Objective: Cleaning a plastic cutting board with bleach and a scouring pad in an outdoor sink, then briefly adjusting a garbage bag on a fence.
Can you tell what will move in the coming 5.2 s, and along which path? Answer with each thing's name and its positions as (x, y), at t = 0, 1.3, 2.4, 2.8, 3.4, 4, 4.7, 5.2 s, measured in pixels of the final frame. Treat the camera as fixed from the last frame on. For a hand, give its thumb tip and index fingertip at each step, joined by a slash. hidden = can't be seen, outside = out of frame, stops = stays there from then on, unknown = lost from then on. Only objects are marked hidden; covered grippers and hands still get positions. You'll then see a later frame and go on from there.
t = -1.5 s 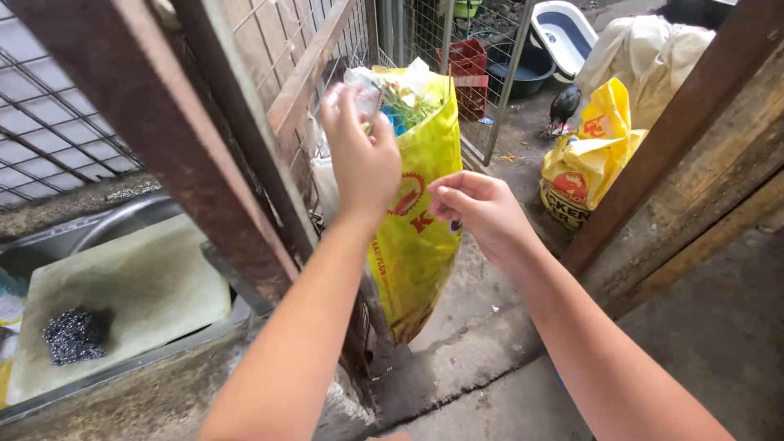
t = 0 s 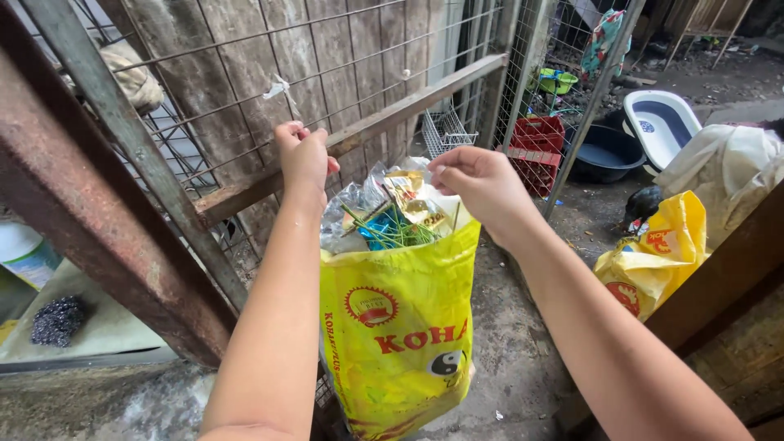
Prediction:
off-white plastic cutting board: (76, 321) (76, 321) (76, 321) (76, 321) (76, 321) (76, 321) (76, 321) (164, 273)
steel wool scouring pad: (58, 322) (58, 322) (58, 322) (58, 322) (58, 322) (58, 322) (177, 255) (160, 289)
wire mesh gate with metal frame: (361, 129) (501, 172) (499, 171) (503, 166) (280, 229) stops
yellow garbage sack: (398, 306) (437, 351) (441, 359) (440, 362) (413, 345) (413, 345) hidden hidden
left hand: (321, 130)/(304, 123) (383, 139)/(357, 133) (378, 152)/(356, 143) (371, 153)/(348, 141) (184, 217)/(178, 213) (113, 215)/(121, 213) (138, 258)/(143, 258) (161, 308)/(163, 312)
right hand: (438, 173)/(430, 172) (565, 132)/(566, 130) (568, 136)/(569, 134) (580, 132)/(577, 125) (295, 211)/(297, 210) (163, 209)/(167, 207) (193, 264)/(203, 245) (154, 306)/(158, 284)

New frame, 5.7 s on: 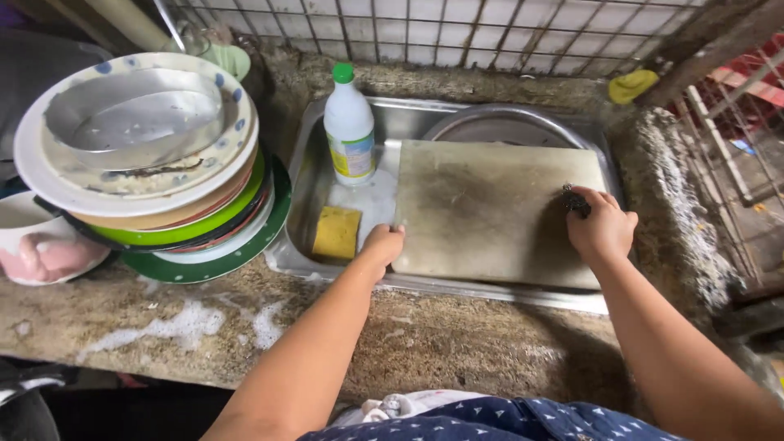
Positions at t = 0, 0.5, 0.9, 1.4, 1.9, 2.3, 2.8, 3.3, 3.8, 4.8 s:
off-white plastic cutting board: (496, 212) (530, 224) (516, 213) (508, 213) (502, 210) (497, 207) (492, 209) (481, 206) (464, 204) (514, 210)
steel wool scouring pad: (575, 201) (503, 211) (449, 212) (560, 217) (575, 197) (426, 201) (542, 196) (501, 171) (482, 180) (442, 198)
left hand: (402, 227)/(399, 234) (428, 221)/(422, 227) (412, 210)/(412, 215) (412, 211)/(411, 218) (410, 215)/(410, 224) (388, 203)/(393, 214) (392, 204)/(394, 220) (380, 204)/(381, 220) (352, 205)/(356, 221) (412, 220)/(410, 239)
right hand: (566, 215)/(568, 189) (503, 218)/(515, 205) (447, 222)/(456, 205) (555, 219)/(567, 214) (568, 198)/(579, 191) (430, 209)/(434, 190) (547, 210)/(555, 190) (496, 177)/(502, 162) (554, 239)/(562, 203) (453, 211)/(449, 189)

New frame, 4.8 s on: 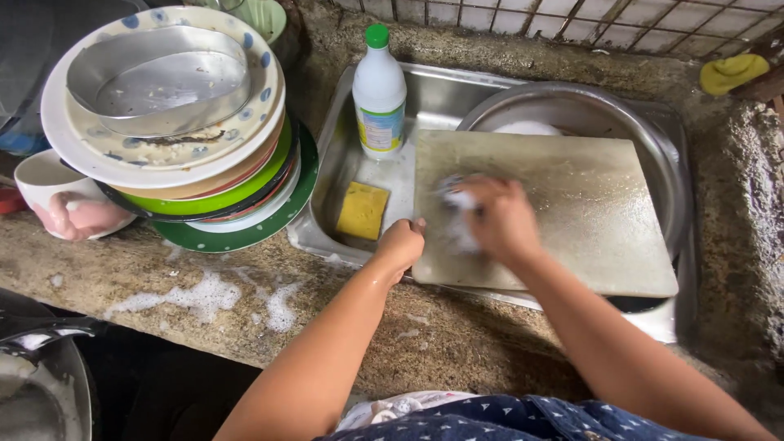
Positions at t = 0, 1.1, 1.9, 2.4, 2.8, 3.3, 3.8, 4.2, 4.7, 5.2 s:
off-white plastic cutting board: (537, 211) (542, 223) (530, 217) (549, 220) (557, 231) (543, 231) (539, 226) (537, 220) (544, 217) (538, 221)
steel wool scouring pad: (456, 196) (431, 223) (557, 156) (458, 147) (434, 176) (535, 192) (582, 206) (464, 240) (446, 224) (512, 245)
left hand: (422, 219)/(419, 238) (421, 229)/(422, 235) (414, 224)/(411, 233) (428, 223)/(423, 231) (432, 225)/(427, 233) (422, 224)/(418, 238) (422, 223)/(418, 236) (423, 219)/(422, 235) (426, 219)/(435, 232) (426, 221)/(430, 235)
right hand: (469, 212)/(464, 187) (446, 227)/(440, 208) (556, 164)/(560, 150) (465, 158)/(460, 135) (441, 193)/(434, 168) (537, 202)/(534, 189) (577, 219)/(576, 197) (481, 257)/(468, 233) (455, 239)/(446, 224) (518, 255)/(517, 246)

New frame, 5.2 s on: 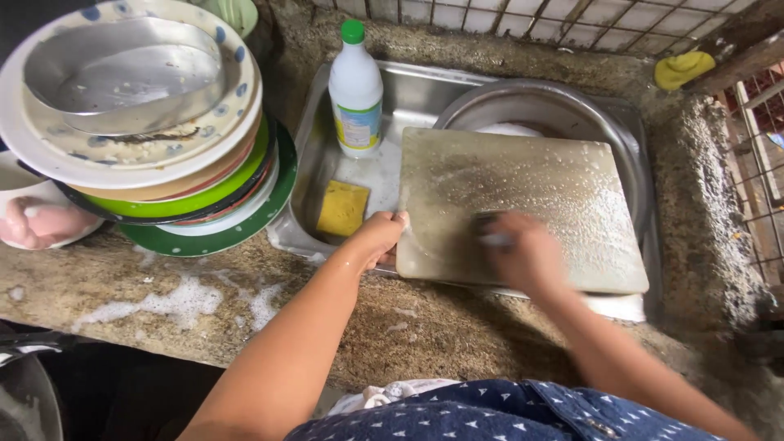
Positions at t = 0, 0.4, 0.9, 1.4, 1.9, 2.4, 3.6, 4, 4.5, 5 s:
steel wool scouring pad: (490, 232) (589, 216) (502, 197) (427, 194) (422, 202) (504, 202) (539, 176) (503, 165) (406, 172) (471, 164)
right hand: (496, 241)/(495, 233) (594, 227)/(594, 214) (510, 205)/(507, 188) (439, 195)/(434, 179) (433, 218)/(429, 202) (514, 214)/(507, 201) (544, 181)/(538, 170) (512, 177)/(510, 160) (421, 189)/(416, 166) (483, 181)/(476, 161)

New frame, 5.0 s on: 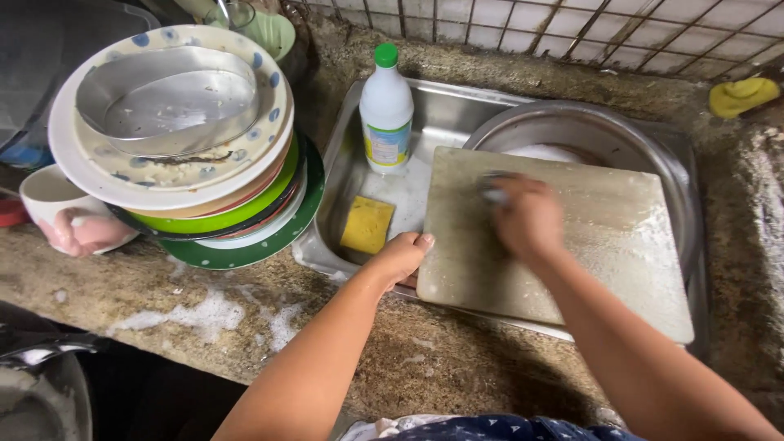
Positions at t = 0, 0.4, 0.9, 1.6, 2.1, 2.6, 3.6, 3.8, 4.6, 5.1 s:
off-white plastic cutting board: (551, 239) (532, 236) (542, 239) (553, 231) (542, 239) (535, 240) (547, 248) (534, 238) (543, 246) (547, 242)
steel wool scouring pad: (494, 189) (571, 168) (420, 200) (441, 168) (517, 166) (604, 183) (414, 285) (560, 265) (662, 256) (524, 221)
right hand: (505, 207)/(499, 185) (574, 179)/(574, 158) (430, 217)/(422, 194) (448, 181)/(442, 160) (509, 172)/(519, 158) (596, 186)/(597, 168) (435, 307)/(425, 289) (568, 280)/(559, 265) (648, 258)/(646, 242) (530, 235)/(527, 217)

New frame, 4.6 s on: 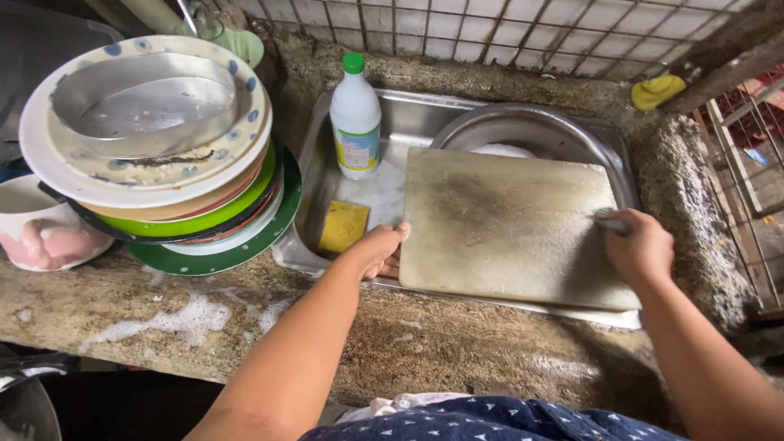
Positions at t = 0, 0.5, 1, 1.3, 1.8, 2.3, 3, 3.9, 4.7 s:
steel wool scouring pad: (612, 224) (493, 204) (401, 197) (555, 177) (460, 170) (423, 174) (412, 177) (436, 181) (634, 266)
left hand: (407, 225)/(412, 241) (406, 226)/(412, 238) (407, 232)/(416, 241) (406, 225)/(410, 239) (409, 227)/(414, 239) (407, 225)/(415, 241) (407, 223)/(414, 238) (405, 226)/(412, 239) (400, 222)/(410, 207)
right hand: (601, 227)/(598, 214) (500, 215)/(496, 200) (412, 211)/(404, 196) (554, 185)/(551, 170) (464, 179)/(457, 165) (425, 183)/(421, 170) (416, 188)/(409, 173) (441, 187)/(433, 172) (627, 246)/(626, 233)

